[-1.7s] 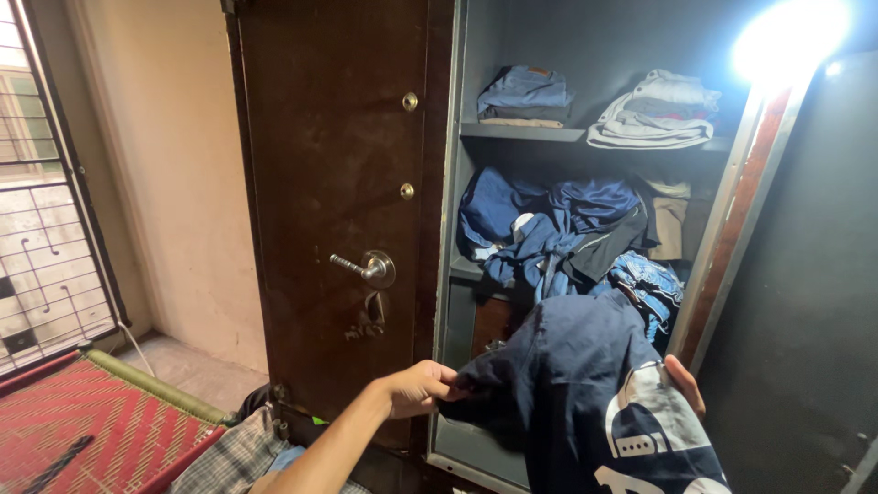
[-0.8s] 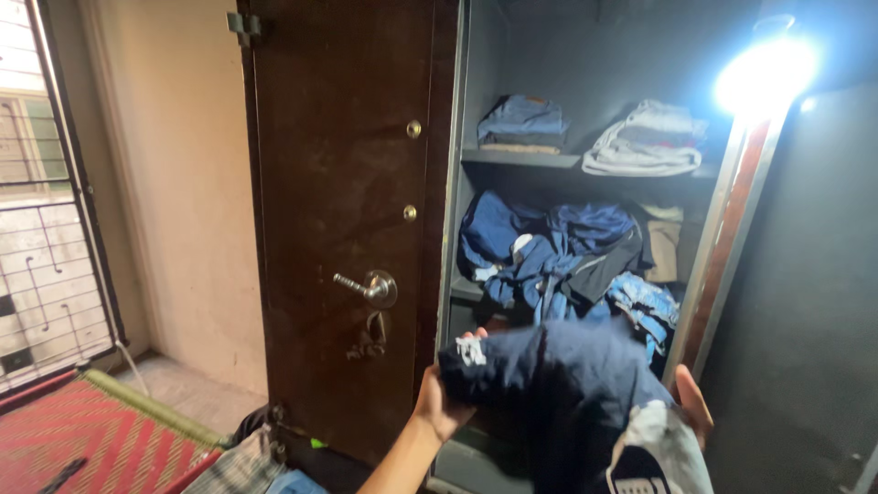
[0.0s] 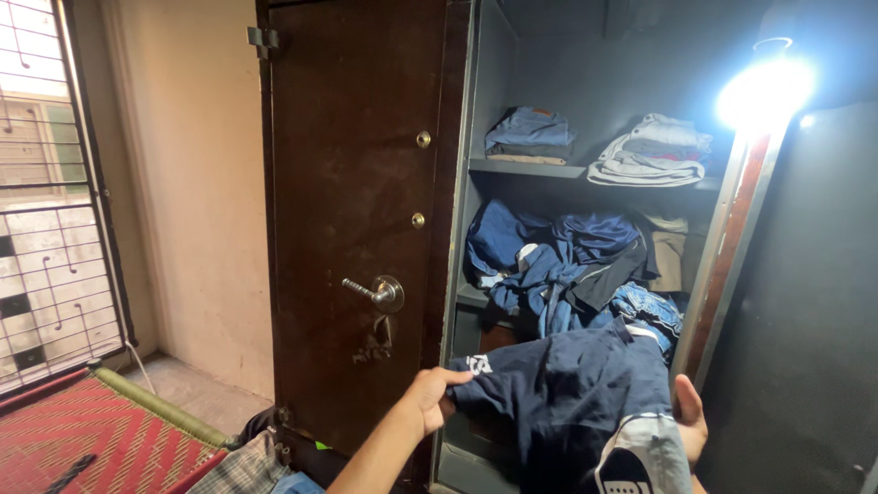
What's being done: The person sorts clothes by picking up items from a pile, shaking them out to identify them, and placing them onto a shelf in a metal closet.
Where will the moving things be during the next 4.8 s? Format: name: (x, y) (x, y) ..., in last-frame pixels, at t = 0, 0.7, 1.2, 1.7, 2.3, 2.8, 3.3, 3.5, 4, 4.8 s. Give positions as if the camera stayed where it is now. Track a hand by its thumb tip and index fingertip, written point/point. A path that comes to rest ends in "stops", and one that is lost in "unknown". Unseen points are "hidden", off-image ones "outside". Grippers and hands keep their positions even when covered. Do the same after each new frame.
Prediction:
navy T-shirt with white print: (587, 409) (560, 436) (564, 418) (527, 434) (547, 401) (557, 389) (542, 320) (538, 315) (545, 276) (531, 351)
left hand: (472, 369)/(475, 365) (548, 368)/(525, 340) (510, 378)/(504, 361) (504, 377)/(490, 353) (471, 409)/(512, 376) (502, 383)/(527, 338) (488, 311)/(498, 310) (474, 296)/(489, 306) (493, 280)/(476, 263) (478, 332)/(491, 325)
right hand: (658, 389)/(642, 397) (593, 391)/(574, 384) (622, 403)/(607, 408) (578, 405)/(593, 384) (615, 433)/(588, 366) (624, 406)/(614, 321) (601, 325)/(592, 325) (602, 328)/(598, 327) (588, 311)/(618, 285) (596, 353)/(618, 329)

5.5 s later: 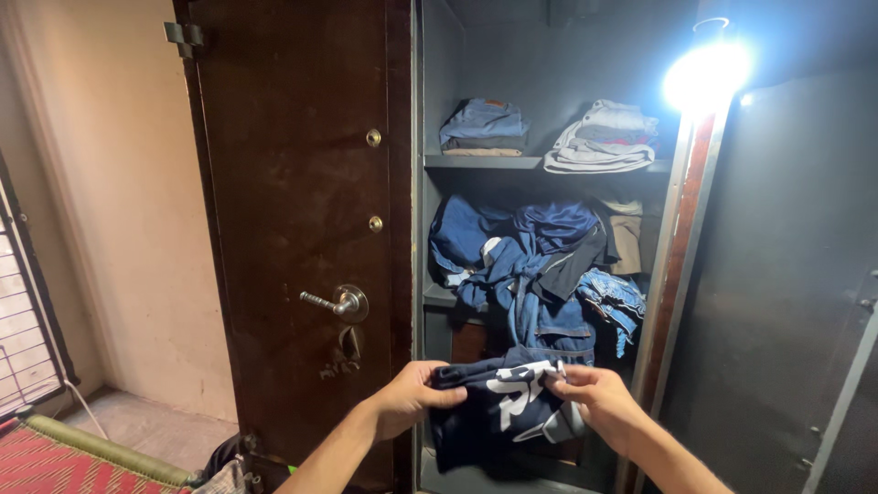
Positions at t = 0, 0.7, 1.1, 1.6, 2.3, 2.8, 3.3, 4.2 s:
navy T-shirt with white print: (502, 406) (516, 392) (530, 316) (531, 237) (548, 134) (610, 88) (631, 97) (622, 95)
left hand: (466, 400)/(473, 386) (475, 373)/(474, 376) (493, 297)/(487, 301) (493, 220)/(463, 210) (514, 112)/(507, 114) (576, 84)/(568, 78) (614, 90)/(607, 83) (611, 114)/(612, 84)
right hand: (560, 382)/(555, 363) (556, 378)/(565, 342) (579, 306)/(590, 256) (579, 226)/(581, 196) (596, 117)/(594, 103) (660, 62)/(663, 54) (666, 91)/(677, 82) (640, 111)/(644, 90)

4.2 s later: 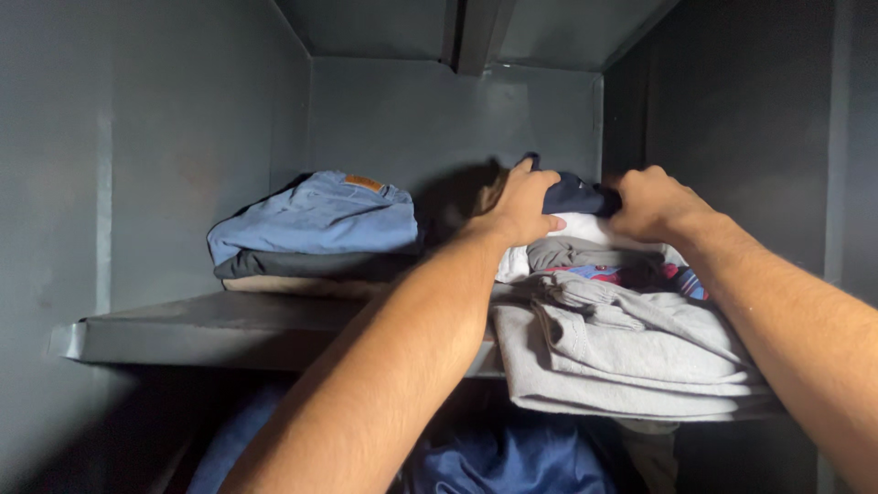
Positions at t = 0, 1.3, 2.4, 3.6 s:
navy T-shirt with white print: (576, 195) (566, 179) (564, 202) (546, 206)
left hand: (564, 227)/(559, 173) (547, 206)/(551, 188) (570, 250)/(544, 205) (569, 222)/(531, 201)
right hand: (610, 225)/(606, 189) (616, 195)/(584, 163) (595, 247)/(573, 193) (552, 200)/(552, 196)

